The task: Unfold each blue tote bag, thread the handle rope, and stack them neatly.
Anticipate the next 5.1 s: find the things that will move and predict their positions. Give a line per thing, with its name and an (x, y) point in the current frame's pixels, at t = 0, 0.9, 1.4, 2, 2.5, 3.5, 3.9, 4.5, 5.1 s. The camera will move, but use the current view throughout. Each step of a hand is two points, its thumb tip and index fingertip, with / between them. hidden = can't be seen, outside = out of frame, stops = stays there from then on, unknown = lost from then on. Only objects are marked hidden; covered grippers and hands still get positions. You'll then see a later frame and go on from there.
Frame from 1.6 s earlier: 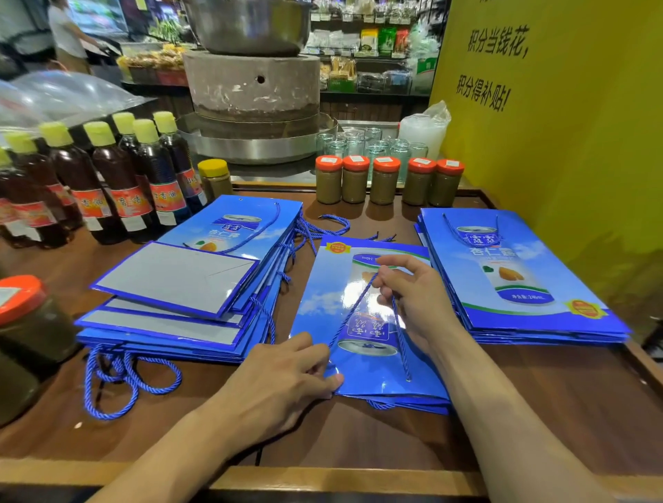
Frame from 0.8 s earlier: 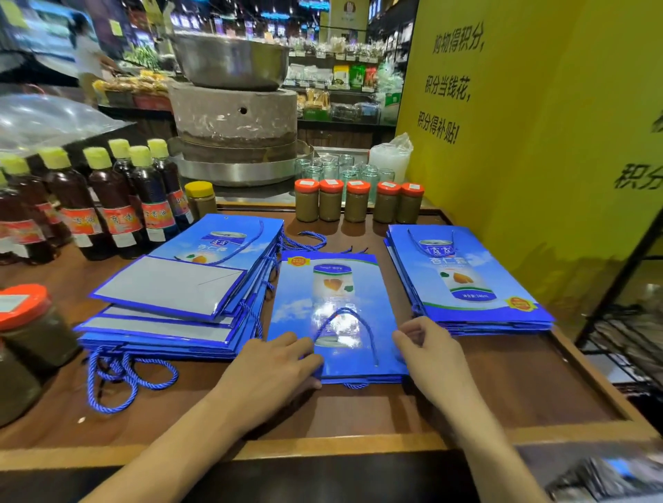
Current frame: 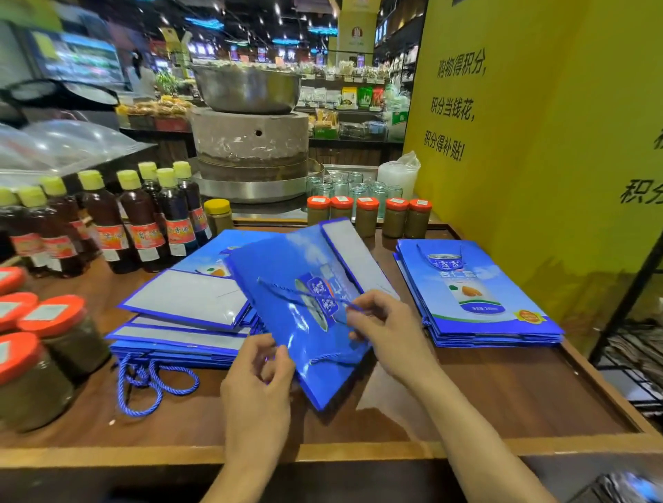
blue paper tote bag with rope handles: (311, 301) (337, 327) (355, 330) (352, 331) (352, 329) (354, 335) (366, 280) (472, 267) (465, 278)
left hand: (281, 348)/(284, 344) (329, 365)/(343, 380) (343, 336)/(329, 317) (351, 355)/(334, 320) (352, 347)/(332, 325) (319, 381)/(301, 373) (331, 333)/(314, 318) (466, 298)/(445, 296) (470, 309)/(440, 300)
right hand: (349, 314)/(350, 315) (350, 303)/(360, 313) (379, 342)/(392, 331) (372, 343)/(383, 320) (373, 341)/(384, 323) (389, 385)/(407, 368) (415, 336)/(428, 313) (532, 305)/(535, 288) (526, 309)/(537, 295)

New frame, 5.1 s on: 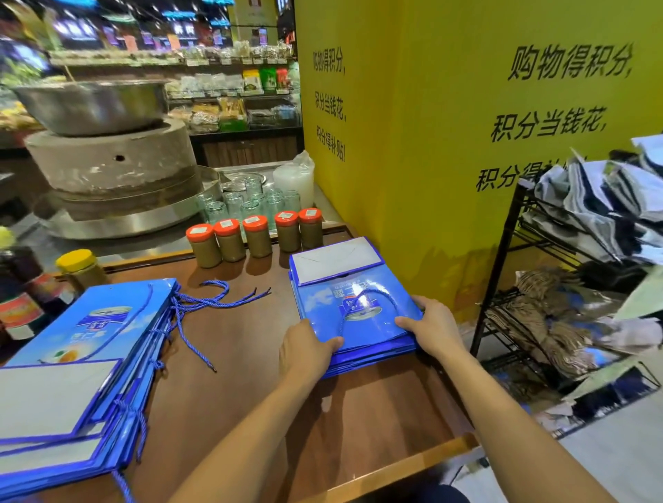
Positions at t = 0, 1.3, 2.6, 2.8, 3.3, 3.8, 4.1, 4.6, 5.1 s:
blue paper tote bag with rope handles: (78, 353) (78, 353) (78, 353) (78, 353) (91, 357) (149, 378) (223, 431) (292, 471) (276, 467)
left hand: (344, 336)/(319, 329) (345, 312)/(327, 294) (148, 312)/(155, 305) (72, 336)/(80, 326) outside (41, 385)/(19, 392) (55, 410)/(54, 403) (145, 470)/(131, 473) (147, 468)/(144, 457)
right hand: (395, 321)/(408, 302) (383, 301)/(394, 290) (246, 280)/(265, 278) (162, 301)/(183, 302) (91, 364)/(120, 358) (176, 375)/(179, 347) (256, 400)/(239, 373) (328, 419)/(326, 394) (278, 491)/(276, 482)

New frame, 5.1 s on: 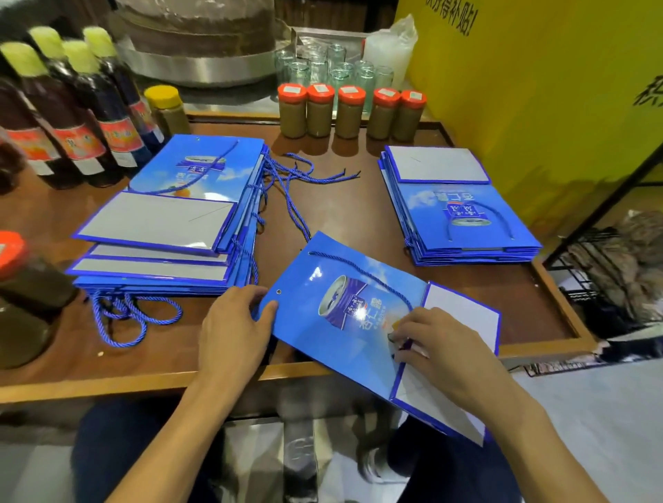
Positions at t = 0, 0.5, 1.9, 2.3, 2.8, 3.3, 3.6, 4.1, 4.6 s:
blue paper tote bag with rope handles: (373, 327) (378, 325) (385, 315) (385, 317) (384, 316) (384, 318) (388, 320) (390, 323) (394, 333)
left hand: (273, 300)/(267, 291) (279, 305)/(271, 297) (276, 312)/(269, 310) (264, 293)/(276, 295) (279, 293)/(281, 297) (280, 300)/(275, 301) (275, 302)/(278, 304) (276, 288)/(266, 308) (296, 302)/(281, 309)
right hand: (394, 342)/(389, 335) (349, 295)/(352, 301) (289, 298)/(288, 283) (292, 303)/(293, 293) (292, 303)/(295, 293) (293, 297)/(286, 286) (327, 261)/(326, 260) (331, 291)/(337, 288) (351, 282)/(363, 298)

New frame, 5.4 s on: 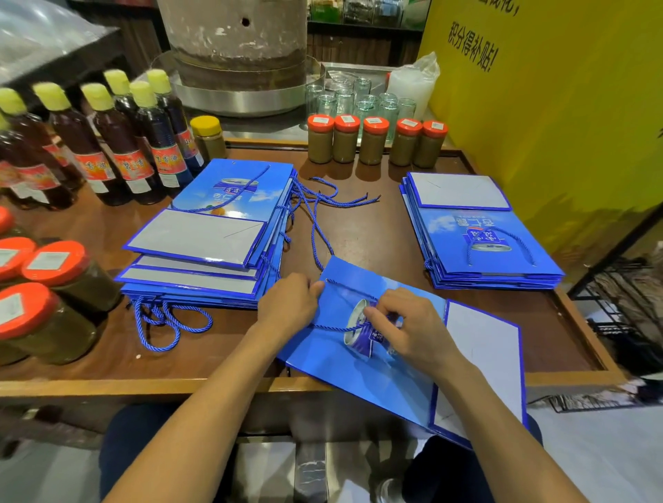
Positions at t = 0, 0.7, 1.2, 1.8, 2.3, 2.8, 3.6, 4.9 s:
blue paper tote bag with rope handles: (402, 345) (400, 352) (402, 352) (414, 340) (417, 244) (354, 221) (349, 267) (343, 274)
left hand: (322, 280)/(305, 303) (313, 287)/(301, 308) (332, 316)/(319, 301) (340, 351)/(339, 327) (282, 271)/(286, 285) (286, 249)/(300, 269) (304, 289)/(298, 273) (307, 315)/(313, 302)
right hand: (369, 306)/(386, 324) (377, 311)/(396, 322) (435, 332)/(428, 317) (502, 406)/(485, 354) (492, 247)/(537, 200) (393, 280)/(394, 252) (376, 340)/(399, 328) (357, 263)/(345, 268)

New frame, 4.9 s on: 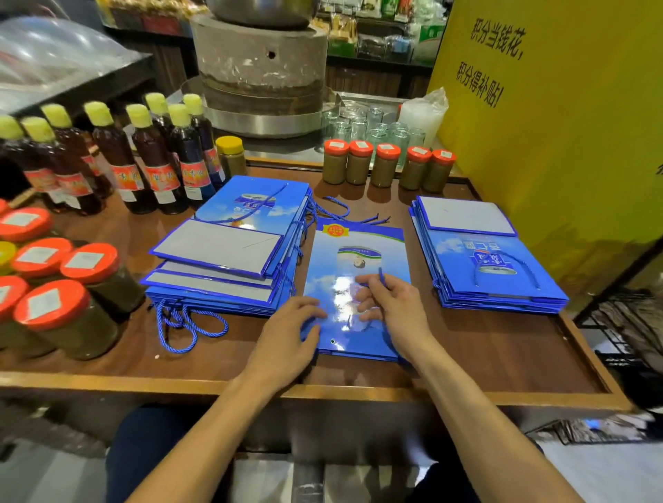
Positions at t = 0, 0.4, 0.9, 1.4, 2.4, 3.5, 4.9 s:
left hand: (320, 326)/(326, 313) (333, 350)/(327, 318) (329, 339)/(327, 317) (322, 331)/(327, 324) (321, 334)/(323, 328) (333, 331)/(325, 329) (329, 344)/(320, 347)
right hand: (370, 278)/(358, 282) (351, 302)/(349, 299) (346, 310)/(345, 309) (340, 318)/(339, 325) (340, 327)/(344, 334) (336, 323)/(335, 326) (353, 302)/(344, 312)

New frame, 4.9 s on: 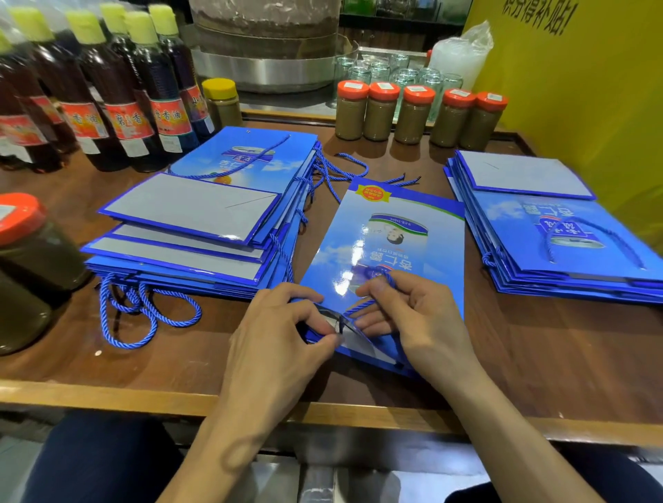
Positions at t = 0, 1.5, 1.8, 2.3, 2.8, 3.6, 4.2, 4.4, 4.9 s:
blue paper tote bag with rope handles: (391, 264) (389, 274) (391, 272) (376, 269) (373, 267) (391, 284) (413, 204) (408, 163) (455, 172)
left hand: (340, 340)/(327, 344) (349, 337)/(332, 270) (354, 335)/(332, 272) (359, 323)/(328, 322) (376, 312)/(344, 277) (270, 334)/(330, 304) (266, 173)/(293, 148) (271, 59)/(291, 54) (363, 254)/(363, 201)
right hand: (375, 281)/(362, 294) (392, 268)/(391, 275) (397, 235)/(391, 235) (415, 288)/(438, 254) (406, 308)/(423, 271) (486, 316)/(458, 299) (460, 280)/(486, 274) (461, 270)/(458, 262) (525, 249)/(519, 237)

